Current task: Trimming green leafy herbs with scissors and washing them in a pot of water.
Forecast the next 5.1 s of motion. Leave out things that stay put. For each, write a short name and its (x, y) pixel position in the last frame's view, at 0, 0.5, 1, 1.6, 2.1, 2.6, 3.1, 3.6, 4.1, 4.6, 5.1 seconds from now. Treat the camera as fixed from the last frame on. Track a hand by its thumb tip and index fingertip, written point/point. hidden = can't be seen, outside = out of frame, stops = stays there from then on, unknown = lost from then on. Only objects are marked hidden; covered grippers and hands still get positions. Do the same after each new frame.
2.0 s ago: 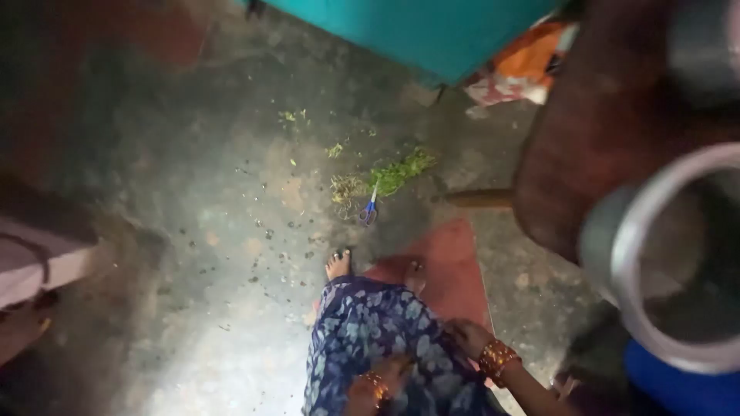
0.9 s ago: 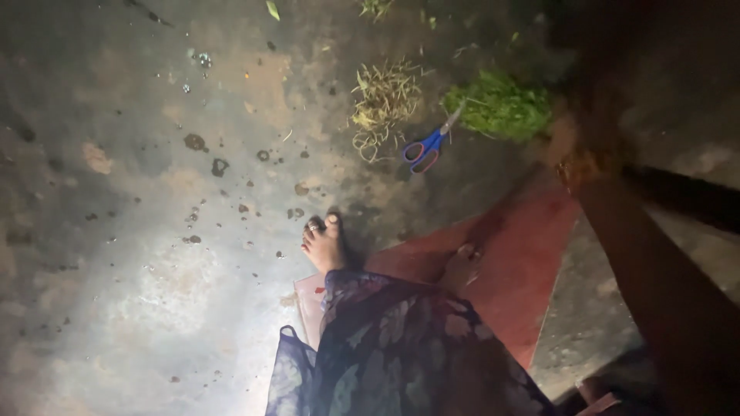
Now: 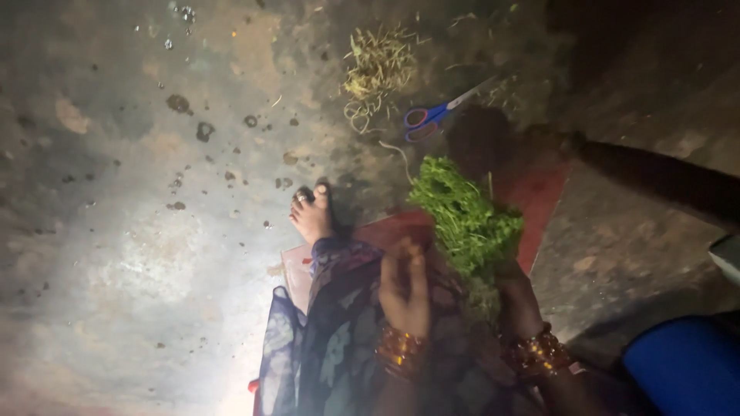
bunch of green herbs with roots: (468, 225) (477, 237) (435, 228) (461, 230) (444, 235) (435, 238) (445, 241) (429, 228) (424, 215) (384, 219) (372, 212)
blue-handled scissors: (437, 113) (437, 113) (437, 113) (437, 113) (437, 113) (437, 113) (437, 113) (437, 113) (437, 113) (437, 113) (448, 89)
left hand: (417, 258)/(408, 242) (408, 246)/(394, 230) (461, 265)/(441, 240) (470, 282)/(454, 243) (440, 268)/(426, 271) (473, 274)/(473, 263) (463, 275)/(455, 242) (401, 246)/(435, 259) (443, 268)/(436, 248) (413, 262)/(394, 242) (408, 258)/(388, 242)
right hand: (496, 279)/(487, 264) (483, 298)/(481, 266) (478, 277)/(479, 252) (468, 264)/(491, 247) (497, 257)/(501, 241) (471, 269)/(473, 244) (453, 267)/(461, 249) (459, 307)/(458, 275) (485, 263)/(492, 242) (454, 144)/(450, 141) (443, 114)/(446, 114)

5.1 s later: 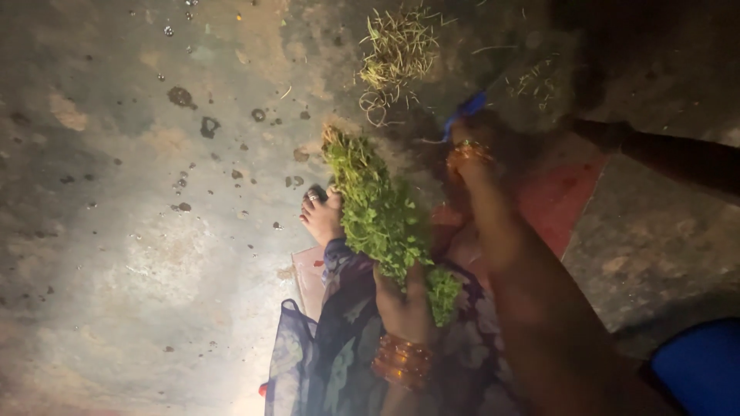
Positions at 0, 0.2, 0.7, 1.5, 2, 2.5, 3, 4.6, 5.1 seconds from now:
bunch of green herbs with roots: (379, 214) (400, 200) (430, 183) (476, 207) (487, 217) (468, 219) (437, 211) (464, 212) (464, 212)
handful of leafy green herb tops: hidden hidden hidden hidden hidden hidden hidden (437, 333) (451, 414)
blue-handled scissors: (472, 106) (526, 131) (544, 327) (514, 314) (510, 314) (507, 311) (497, 301) (509, 173) (509, 173)
left hand: (416, 264)/(395, 246) (427, 257)/(409, 241) (449, 254)/(429, 231) (472, 278)/(456, 254) (482, 292)/(460, 290) (457, 290)/(455, 278) (455, 285)/(457, 273) (439, 330)/(439, 313) unknown
right hand: (455, 110)/(457, 110) (517, 171)/(519, 148) (555, 349)/(551, 344) (531, 337)/(523, 323) (515, 344)/(521, 328) (509, 333)/(512, 324) (500, 323)/(505, 327) unknown

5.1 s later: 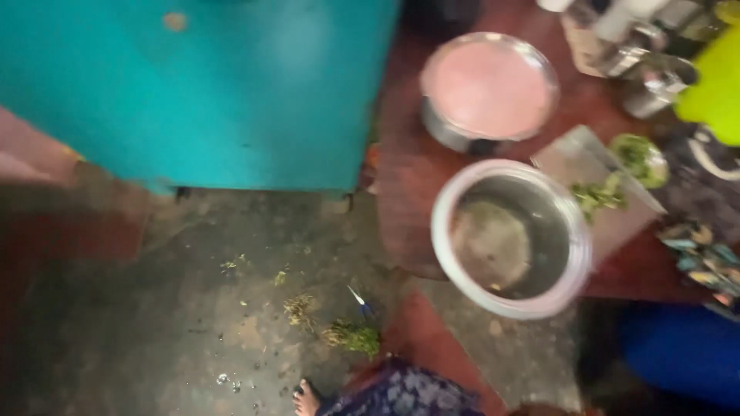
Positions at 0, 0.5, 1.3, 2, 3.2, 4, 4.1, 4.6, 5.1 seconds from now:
handful of leafy green herb tops: outside outside (538, 287) (477, 204) (477, 197) (492, 209) (481, 214) (537, 192) (509, 203)
right hand: outside/(502, 413) outside (638, 324)/(635, 332) (494, 217)/(495, 206) (476, 209)/(474, 209) (511, 185)/(503, 178) (499, 205)/(485, 194) (568, 185)/(557, 177) (533, 181)/(521, 166)

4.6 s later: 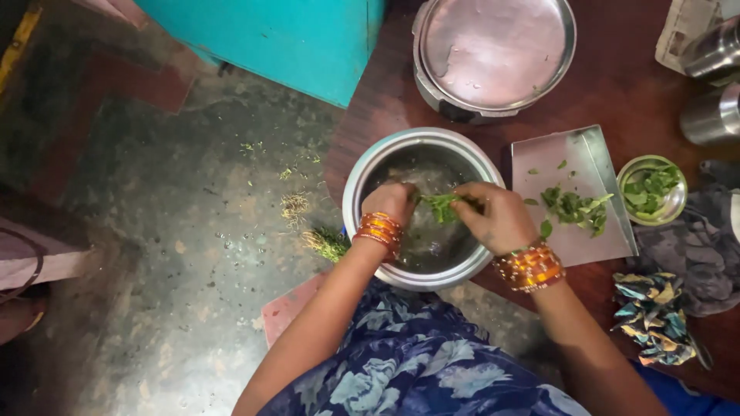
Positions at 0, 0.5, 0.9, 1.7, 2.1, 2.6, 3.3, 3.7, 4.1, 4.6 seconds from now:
handful of leafy green herb tops: (441, 206) (420, 209) (422, 208) (415, 213) (412, 206) (435, 196) (441, 175) (472, 172) (443, 183) (466, 192)
left hand: (412, 203)/(414, 197) (387, 194)/(394, 180) (398, 225)/(396, 211) (393, 241)/(393, 188) (395, 225)/(397, 211) (394, 181)/(392, 174) (388, 202)/(388, 196) (402, 206)/(400, 184) (419, 199)/(415, 195) (378, 189)/(377, 183)
right hand: (452, 209)/(451, 197) (444, 193)/(441, 175) (441, 208)/(430, 190) (432, 222)/(416, 192) (417, 228)/(419, 190) (431, 215)/(431, 180) (441, 184)/(438, 161) (462, 185)/(466, 160) (441, 193)/(448, 166) (473, 205)/(483, 181)

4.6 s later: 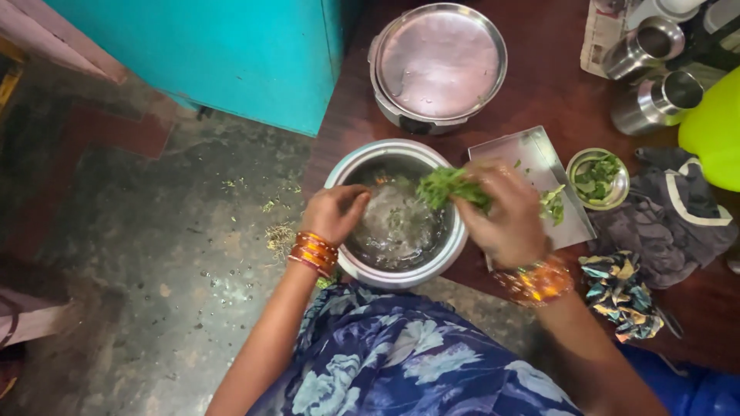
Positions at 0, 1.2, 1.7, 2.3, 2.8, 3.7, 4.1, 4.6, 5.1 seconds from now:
handful of leafy green herb tops: (449, 188) (533, 145) stops
left hand: (367, 195)/(366, 190) (373, 208)/(361, 228) (346, 220)/(347, 216) (336, 238)/(342, 231) (318, 249)/(324, 241) (341, 239)/(337, 222) (338, 236)/(335, 220) unknown
right hand: (455, 200)/(462, 177) (528, 155)/(537, 135) (566, 109)/(570, 100) (394, 175)/(384, 158) (395, 198)/(392, 187) (365, 213)/(364, 211) (388, 229)/(384, 235) (340, 263)/(329, 259) (386, 254)/(378, 239)

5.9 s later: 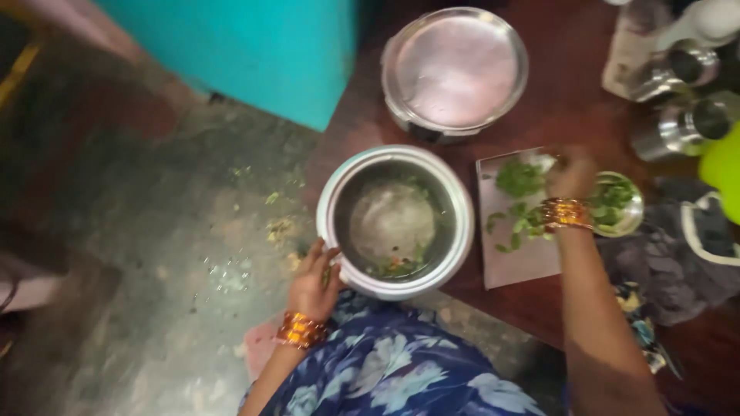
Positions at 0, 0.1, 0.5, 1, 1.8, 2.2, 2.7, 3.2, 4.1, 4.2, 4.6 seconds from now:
right hand: (552, 166)/(543, 152) (557, 153)/(546, 147) (445, 192)/(443, 184) (381, 256)/(372, 245) (408, 253)/(409, 242) (413, 263)/(409, 262) (409, 244)/(409, 236) (415, 265)/(408, 267) (512, 152)/(513, 142) (513, 139)/(519, 133) (473, 137)/(486, 136)

